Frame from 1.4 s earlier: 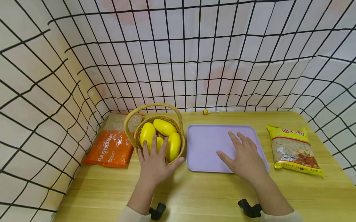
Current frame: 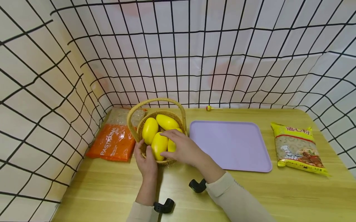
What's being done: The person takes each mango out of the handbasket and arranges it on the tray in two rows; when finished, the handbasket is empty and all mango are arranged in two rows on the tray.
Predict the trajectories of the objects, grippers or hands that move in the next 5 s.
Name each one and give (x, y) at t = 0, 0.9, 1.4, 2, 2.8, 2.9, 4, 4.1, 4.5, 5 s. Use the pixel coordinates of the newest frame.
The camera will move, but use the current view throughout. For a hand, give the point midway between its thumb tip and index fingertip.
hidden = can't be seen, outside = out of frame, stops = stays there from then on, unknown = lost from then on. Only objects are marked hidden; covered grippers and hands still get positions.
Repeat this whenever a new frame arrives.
yellow mango: (159, 146) (158, 149) (158, 150) (157, 149) (156, 144) (157, 142) (202, 143) (204, 140) (203, 124) (198, 123)
right hand: (163, 144) (158, 149) (158, 149) (158, 150) (158, 142) (159, 140) (208, 133) (210, 128) (210, 117) (203, 116)

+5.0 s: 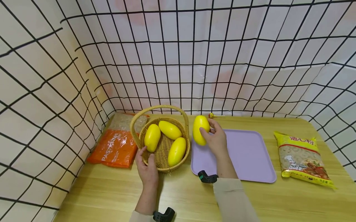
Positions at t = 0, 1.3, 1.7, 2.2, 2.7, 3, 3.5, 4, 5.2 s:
right hand: (206, 123) (204, 123) (205, 124) (206, 125) (207, 125) (208, 126) (205, 127) (204, 128) (185, 150)

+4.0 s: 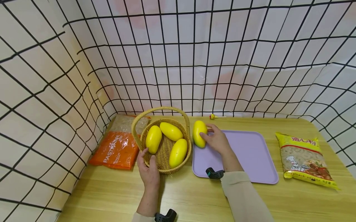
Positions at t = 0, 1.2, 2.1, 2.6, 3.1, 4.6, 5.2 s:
yellow mango: (178, 153) (178, 153) (163, 154) (162, 154) (162, 154) (173, 151) (200, 165)
right hand: (205, 129) (186, 151) (167, 146) (162, 146) (160, 144) (172, 145) (199, 159)

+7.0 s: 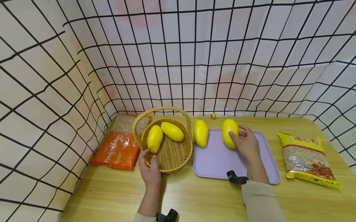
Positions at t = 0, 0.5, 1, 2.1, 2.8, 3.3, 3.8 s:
right hand: (236, 128) (239, 129) (241, 130) (243, 129) (218, 131) (187, 146) (164, 141)

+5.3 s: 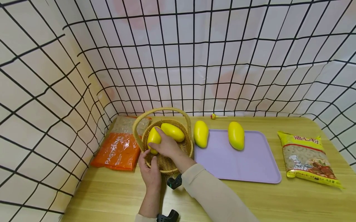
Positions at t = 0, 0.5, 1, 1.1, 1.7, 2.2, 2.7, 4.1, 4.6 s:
yellow mango: (154, 139) (154, 139) (154, 139) (154, 139) (155, 135) (166, 143) (192, 154) (202, 162) (202, 162)
right hand: (155, 134) (155, 135) (155, 135) (155, 135) (157, 133) (169, 141) (191, 152) (202, 154) (202, 154)

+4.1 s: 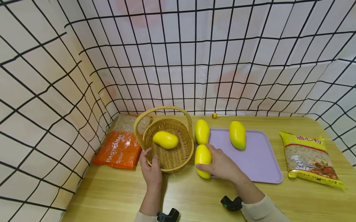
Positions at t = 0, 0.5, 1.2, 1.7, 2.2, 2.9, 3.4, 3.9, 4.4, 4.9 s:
right hand: (203, 154) (203, 153) (203, 153) (204, 151) (190, 160) (165, 142) (164, 138) stops

